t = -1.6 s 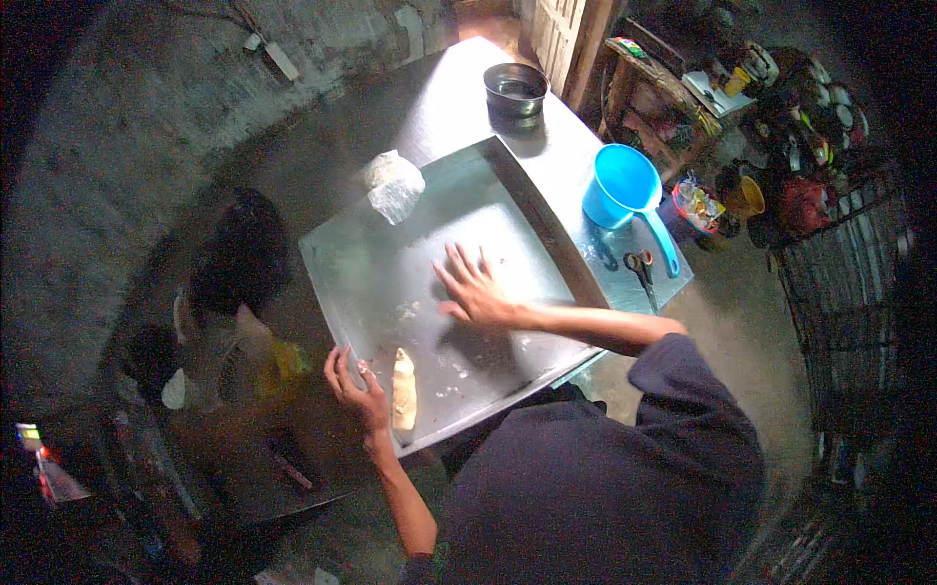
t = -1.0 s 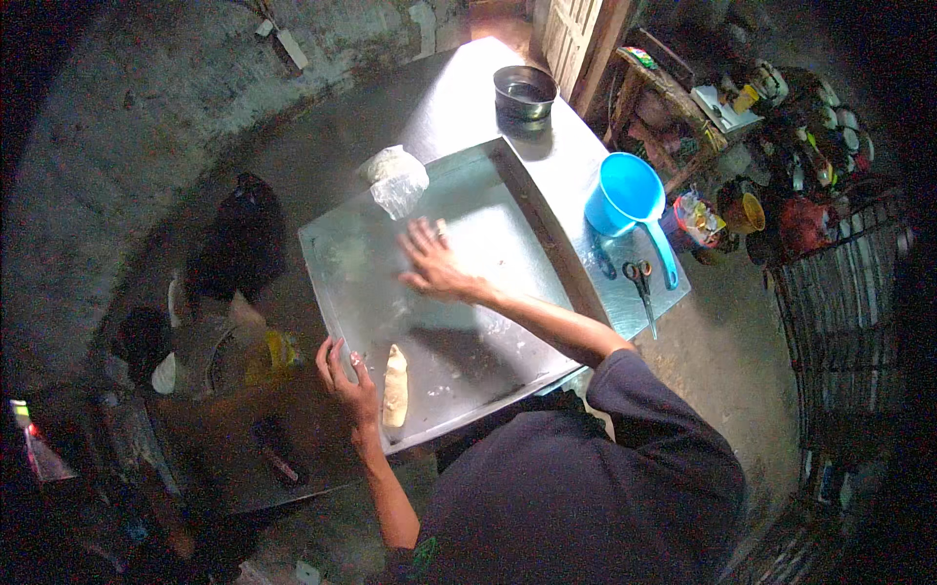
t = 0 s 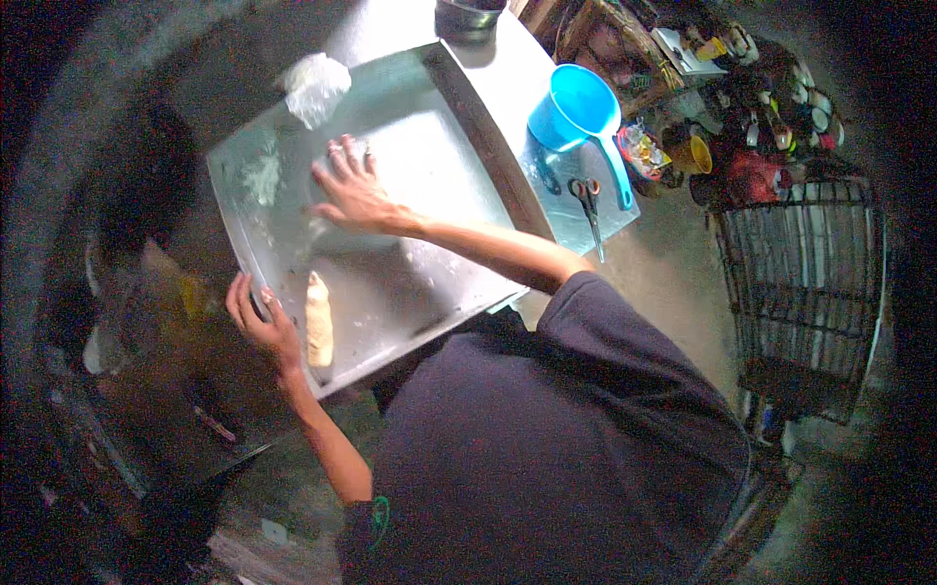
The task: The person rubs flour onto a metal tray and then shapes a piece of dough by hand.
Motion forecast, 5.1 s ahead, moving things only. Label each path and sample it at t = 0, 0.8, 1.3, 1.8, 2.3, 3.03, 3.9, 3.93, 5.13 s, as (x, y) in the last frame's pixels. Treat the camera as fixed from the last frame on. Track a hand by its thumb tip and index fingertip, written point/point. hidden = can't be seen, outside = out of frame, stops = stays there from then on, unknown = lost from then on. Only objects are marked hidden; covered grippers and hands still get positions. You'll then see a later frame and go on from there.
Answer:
right hand: (320, 205)/(320, 157) (333, 176)/(342, 130) (328, 218)/(326, 168) (348, 270)/(329, 221) (360, 241)/(354, 184) (342, 268)/(318, 213) (347, 255)/(327, 203) (348, 238)/(334, 183) (339, 231)/(331, 166)

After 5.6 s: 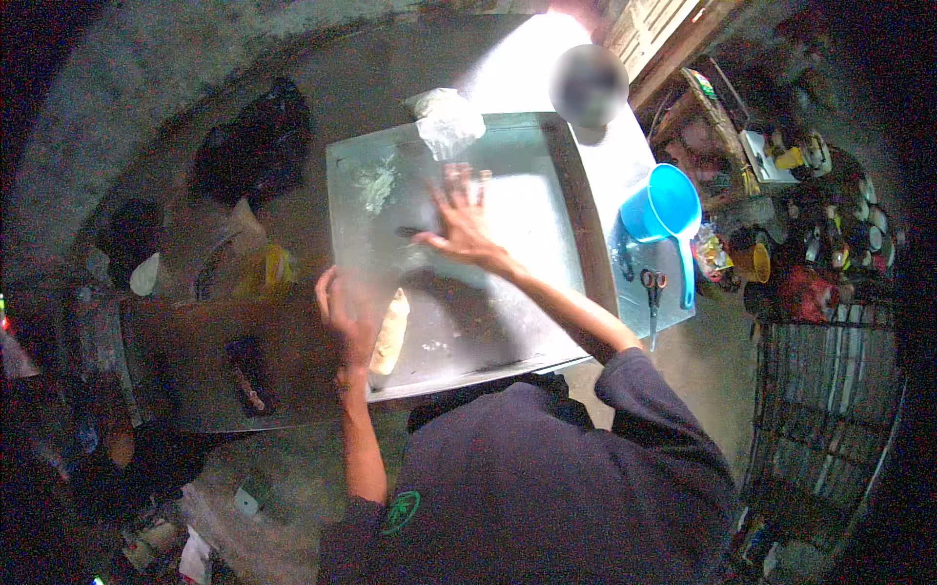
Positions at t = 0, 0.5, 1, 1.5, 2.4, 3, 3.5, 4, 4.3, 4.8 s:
right hand: (412, 250)/(421, 189) (477, 183)/(482, 145) (420, 222)/(426, 181) (451, 208)/(464, 164) (439, 225)/(452, 175) (423, 288)/(409, 236) (410, 271)/(400, 223) (427, 249)/(428, 187) (424, 281)/(417, 217) (421, 251)/(428, 184)

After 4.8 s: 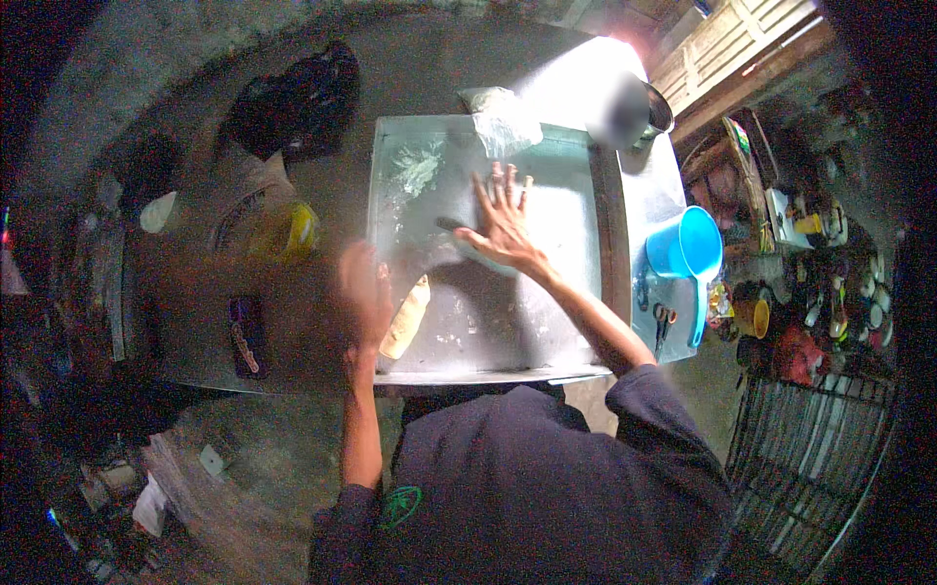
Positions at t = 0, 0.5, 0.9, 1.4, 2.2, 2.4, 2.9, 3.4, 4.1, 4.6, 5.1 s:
right hand: (451, 243)/(470, 179) (446, 249)/(454, 187) (469, 215)/(487, 167) (502, 248)/(494, 228) (463, 207)/(475, 180) (442, 236)/(457, 193) (441, 258)/(449, 204) (458, 248)/(481, 192) (444, 284)/(454, 221) (463, 266)/(481, 204) (458, 246)/(483, 188)

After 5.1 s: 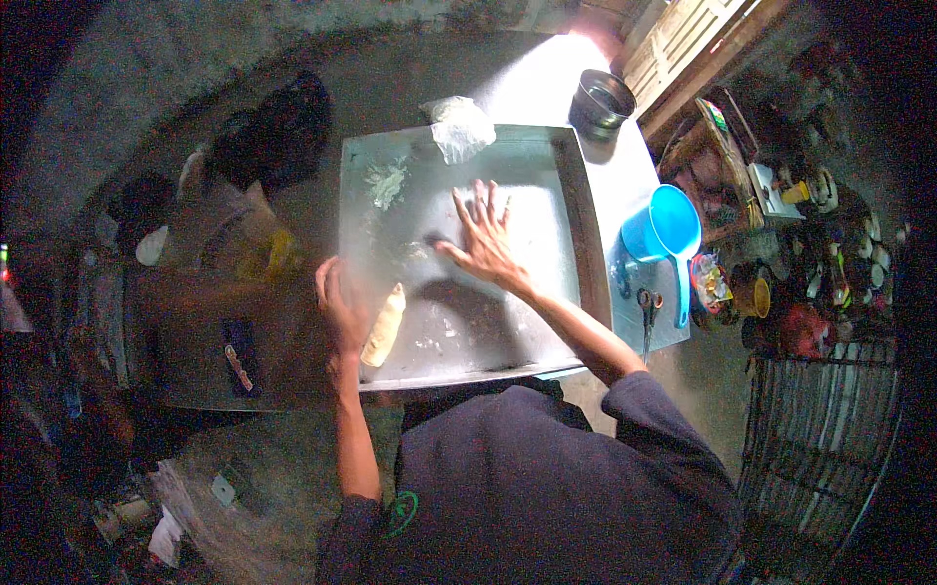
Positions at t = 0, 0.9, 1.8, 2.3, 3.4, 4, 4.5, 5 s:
small piece of dough: hidden hidden hidden hidden (459, 257) (461, 252) (398, 187) (396, 186)
right hand: (433, 253)/(453, 195) (431, 246)/(448, 192) (425, 258)/(441, 200) (407, 279)/(412, 222) (486, 199)/(496, 166) (458, 253)/(456, 245) (403, 202)/(402, 168) (400, 194)/(398, 169)

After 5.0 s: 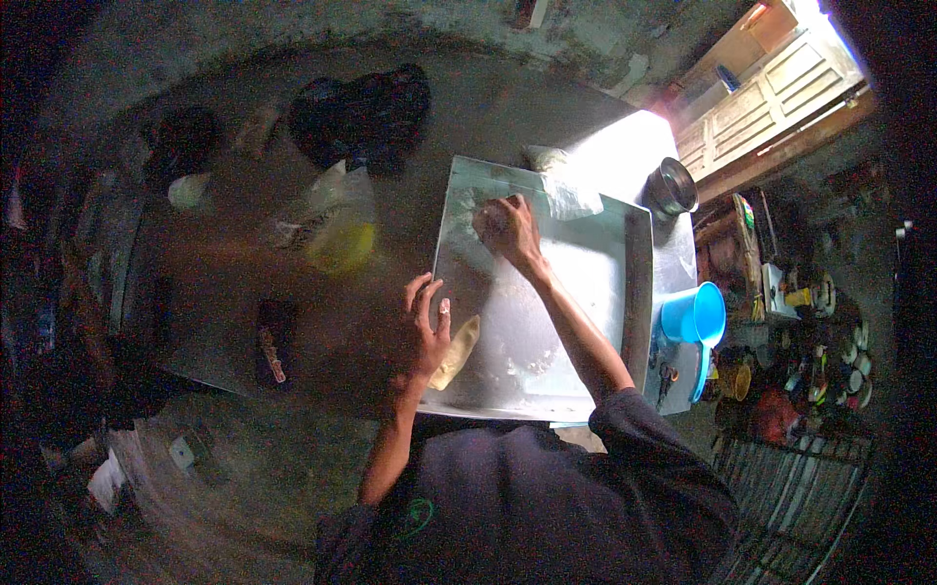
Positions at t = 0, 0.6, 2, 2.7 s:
right hand: (487, 224)/(491, 199) (480, 251)/(480, 218) (474, 245)/(481, 214) (482, 252)/(482, 218)

